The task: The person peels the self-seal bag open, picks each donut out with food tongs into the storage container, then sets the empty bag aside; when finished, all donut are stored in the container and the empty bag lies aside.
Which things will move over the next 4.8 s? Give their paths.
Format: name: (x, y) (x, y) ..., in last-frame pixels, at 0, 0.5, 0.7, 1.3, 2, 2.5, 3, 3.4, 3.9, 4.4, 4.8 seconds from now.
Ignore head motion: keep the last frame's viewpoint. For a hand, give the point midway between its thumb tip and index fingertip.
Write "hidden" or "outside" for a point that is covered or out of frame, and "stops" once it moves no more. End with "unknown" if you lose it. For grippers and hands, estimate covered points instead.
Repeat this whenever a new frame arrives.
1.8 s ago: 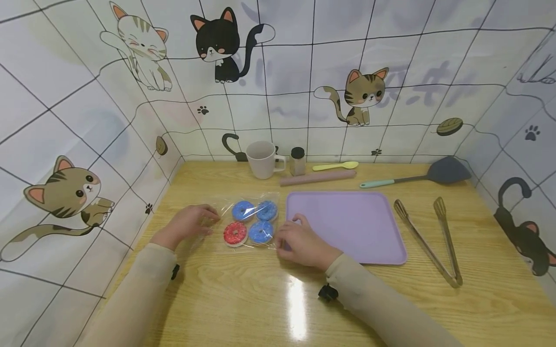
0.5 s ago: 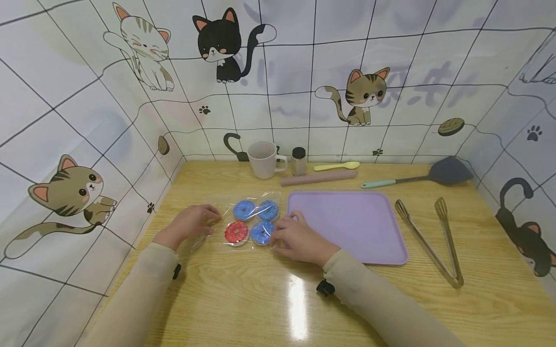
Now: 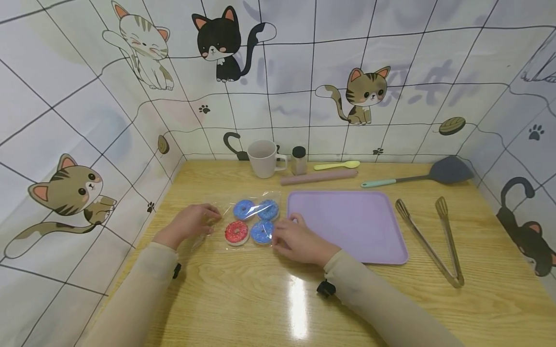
right hand: (278, 248) (285, 245) (288, 245) (283, 237) (279, 241) (289, 239) (292, 242) (290, 236) (285, 231) (283, 223) (276, 226)

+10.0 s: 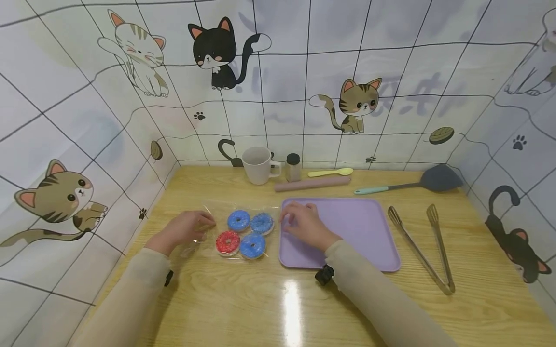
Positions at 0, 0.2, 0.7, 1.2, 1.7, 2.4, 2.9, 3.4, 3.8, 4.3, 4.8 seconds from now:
left hand: (213, 232) (213, 232) (213, 232) (214, 232) (214, 233) (219, 233) (218, 228) (252, 221) (264, 224) (265, 224) (262, 218)

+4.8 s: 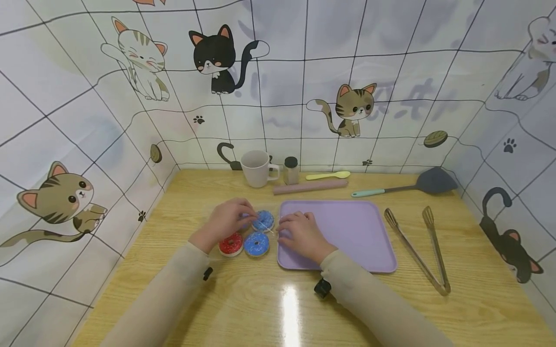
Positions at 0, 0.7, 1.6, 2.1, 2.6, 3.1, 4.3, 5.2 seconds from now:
metal food tongs: (423, 251) (423, 251) (423, 251) (430, 250) (429, 247) (426, 234) (324, 224) (312, 224)
right hand: (281, 236) (312, 231) (416, 239) (430, 246) (440, 249) (437, 245) (331, 227) (317, 225)

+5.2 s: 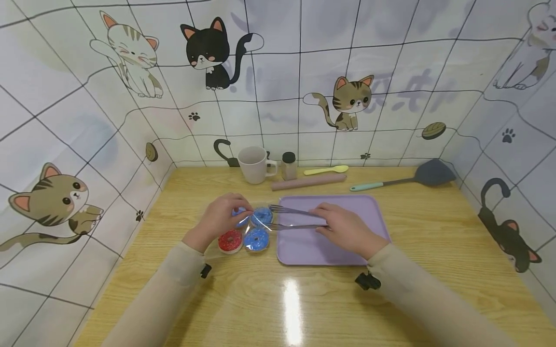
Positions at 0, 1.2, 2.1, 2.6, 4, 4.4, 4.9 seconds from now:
metal food tongs: (311, 220) (308, 219) (362, 222) (396, 224) (362, 219) (331, 214) (316, 216)
blue frosted donut: (262, 217) (262, 215) (313, 208) (348, 206) (354, 203) stops
right hand: (316, 221) (314, 221) (372, 227) (406, 228) (373, 224) (343, 216) (324, 216)

